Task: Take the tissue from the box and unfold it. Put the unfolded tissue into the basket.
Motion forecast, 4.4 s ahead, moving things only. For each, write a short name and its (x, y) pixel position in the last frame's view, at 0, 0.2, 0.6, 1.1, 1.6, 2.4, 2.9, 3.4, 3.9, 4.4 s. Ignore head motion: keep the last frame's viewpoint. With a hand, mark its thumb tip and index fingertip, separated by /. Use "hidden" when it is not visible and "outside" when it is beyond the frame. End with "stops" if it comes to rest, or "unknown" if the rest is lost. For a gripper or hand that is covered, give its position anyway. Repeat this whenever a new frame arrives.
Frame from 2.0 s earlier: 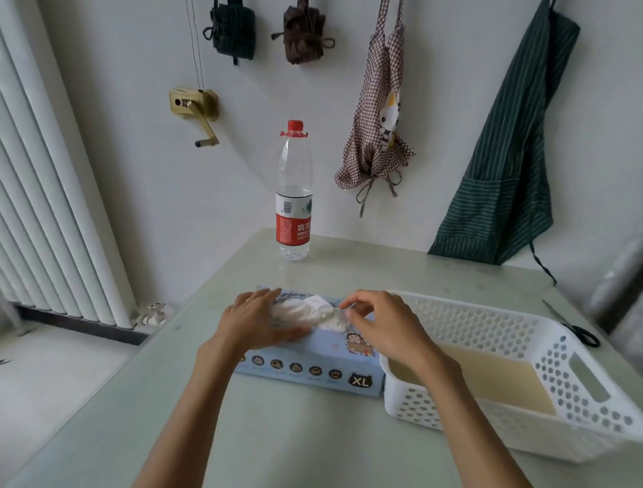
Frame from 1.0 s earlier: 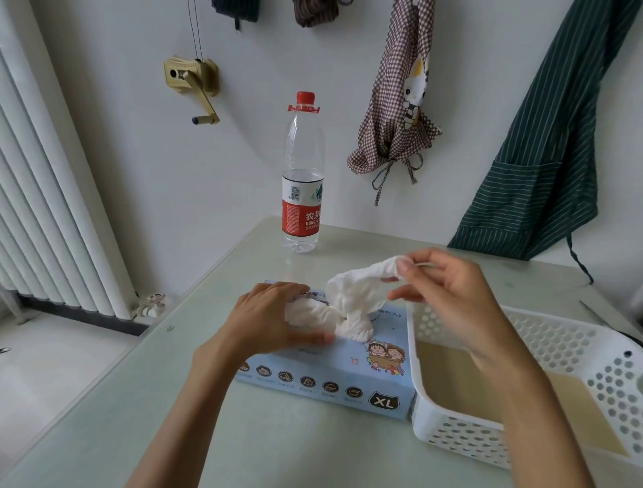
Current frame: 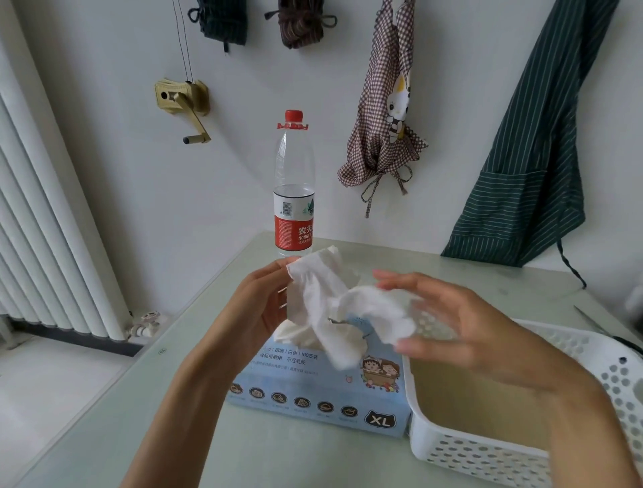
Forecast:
white disposable glove: (337, 305) (337, 318) (376, 323) (476, 311) (543, 366) (594, 350) outside (550, 411) (542, 416) (541, 413)
left hand: (305, 268)/(322, 266) (329, 286)/(333, 288) (321, 271)/(344, 264) (452, 265)/(443, 275) (507, 314)/(507, 299) (497, 301)/(478, 322) (476, 305)/(480, 302) (462, 342)/(464, 335) (474, 408)/(477, 380) (459, 400)/(440, 367)
right hand: (388, 350)/(372, 298) (410, 272)/(388, 257) (398, 278)/(380, 280) (525, 247)/(508, 269) (589, 341)/(520, 291) (624, 258)/(617, 268) outside (574, 349)/(563, 349) (568, 435)/(524, 385) (563, 441)/(510, 375)

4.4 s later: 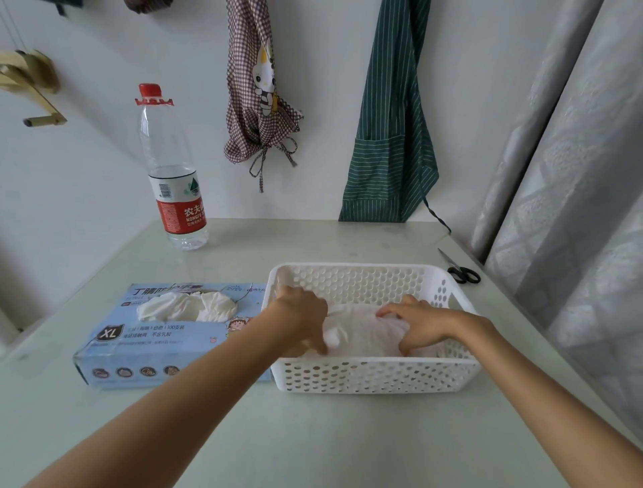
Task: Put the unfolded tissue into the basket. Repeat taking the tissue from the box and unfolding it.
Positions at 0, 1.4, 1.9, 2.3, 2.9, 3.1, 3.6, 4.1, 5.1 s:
white disposable glove: (360, 332) (374, 335) stops
white disposable glove: hidden (182, 307) (170, 288) (168, 262) (191, 307) (195, 309) (203, 275) (231, 227) (333, 290)
left hand: (324, 339)/(312, 316) (166, 326)/(173, 285) (180, 322)/(167, 289) (166, 294)/(171, 270) (175, 284)/(182, 278) (180, 284)/(181, 274) (182, 285)/(177, 227) (240, 187)/(243, 185) (343, 253)/(345, 244)
right hand: (404, 353)/(373, 312) (197, 296)/(203, 293) (207, 254)/(207, 253) (209, 222)/(205, 223) (136, 276)/(196, 229) (185, 257)/(195, 259) (212, 206)/(210, 209) (237, 209)/(253, 186) (381, 246)/(366, 225)

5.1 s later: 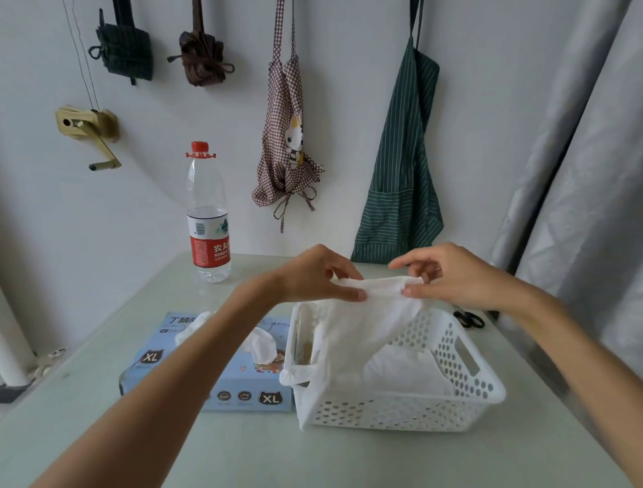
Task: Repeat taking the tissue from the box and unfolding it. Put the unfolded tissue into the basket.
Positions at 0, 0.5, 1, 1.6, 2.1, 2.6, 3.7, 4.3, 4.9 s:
white disposable glove: (354, 327) (384, 278) (388, 306) (380, 305) (386, 290) (384, 357) (369, 364) stops
left hand: (364, 295)/(364, 287) (371, 244)/(363, 241) (360, 271)/(360, 276) (358, 272)/(349, 275) (328, 266)/(336, 261) (350, 309)/(361, 309) (325, 331)/(333, 325) (320, 351)/(331, 339) (223, 352)/(212, 313)
right hand: (396, 290)/(384, 272) (420, 264)/(410, 248) (428, 238)/(422, 251) (417, 263)/(415, 279) (425, 246)/(420, 257) (419, 323)/(421, 331) (405, 399)/(392, 350) (418, 362)/(394, 341) (243, 330)/(247, 331)

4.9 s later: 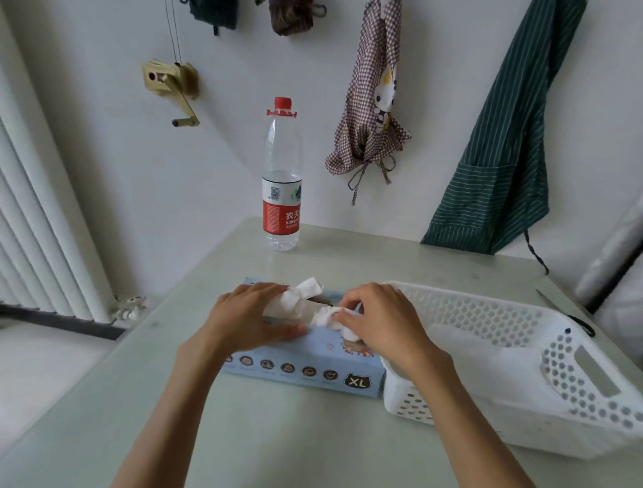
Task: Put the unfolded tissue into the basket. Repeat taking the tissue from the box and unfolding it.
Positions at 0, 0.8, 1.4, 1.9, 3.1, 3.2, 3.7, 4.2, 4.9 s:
white disposable glove: (323, 315) (337, 297) (322, 296) (319, 290) (393, 303) (398, 272) (419, 336) (372, 300) (336, 248)
left hand: (309, 325)/(294, 283) (315, 328)/(295, 283) (317, 273)/(317, 273) (300, 253)/(299, 255) (325, 312)/(329, 297) (323, 310)/(328, 295) (369, 308)/(377, 284) (340, 266)/(338, 261) (294, 236)/(320, 234)
right hand: (332, 305)/(335, 306) (340, 259)/(351, 266) (333, 305)/(341, 285) (344, 313)/(348, 311) (410, 290)/(406, 282) (427, 259)/(423, 250) (433, 337)/(420, 313) (396, 243)/(389, 255) (376, 184)/(372, 184)

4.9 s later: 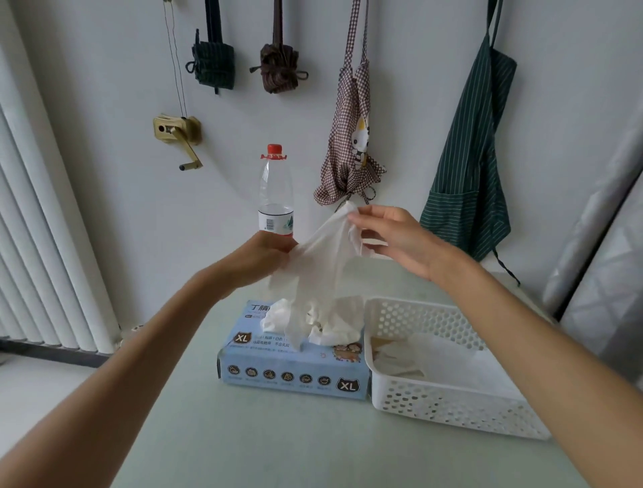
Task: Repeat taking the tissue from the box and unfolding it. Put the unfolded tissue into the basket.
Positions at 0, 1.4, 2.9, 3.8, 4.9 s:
white disposable glove: (316, 270) (482, 289) (443, 361) (452, 364) (447, 365)
left hand: (283, 262)/(304, 259) (416, 256)/(418, 255) (405, 358)/(408, 347) (412, 379)/(427, 350) (299, 312)/(309, 293)
right hand: (345, 219)/(342, 219) (525, 246)/(522, 250) (487, 400)/(459, 350) (501, 397)/(463, 348) (347, 299)/(344, 279)

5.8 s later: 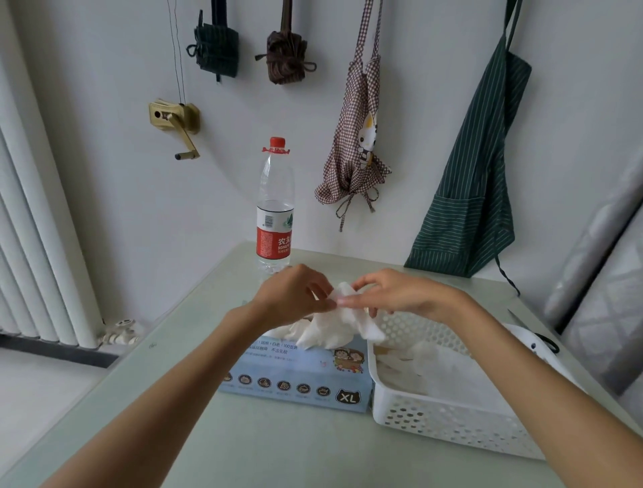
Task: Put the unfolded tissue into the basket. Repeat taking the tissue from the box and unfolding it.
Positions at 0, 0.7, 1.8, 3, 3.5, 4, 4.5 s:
white disposable glove: (340, 320) (320, 333) (402, 330) (449, 321) (475, 317) (475, 310) (491, 335)
left hand: (335, 306)/(335, 292) (268, 297)/(291, 293) (413, 298)/(404, 288) (444, 291)/(431, 294) (460, 297)/(457, 301) (433, 276)/(436, 276) (432, 312)/(433, 304)
right hand: (337, 295)/(345, 297) (357, 307)/(353, 306) (453, 265)/(426, 284) (483, 261)/(465, 257) (494, 248)/(483, 254) (549, 256)/(545, 255) (559, 289)/(578, 289)

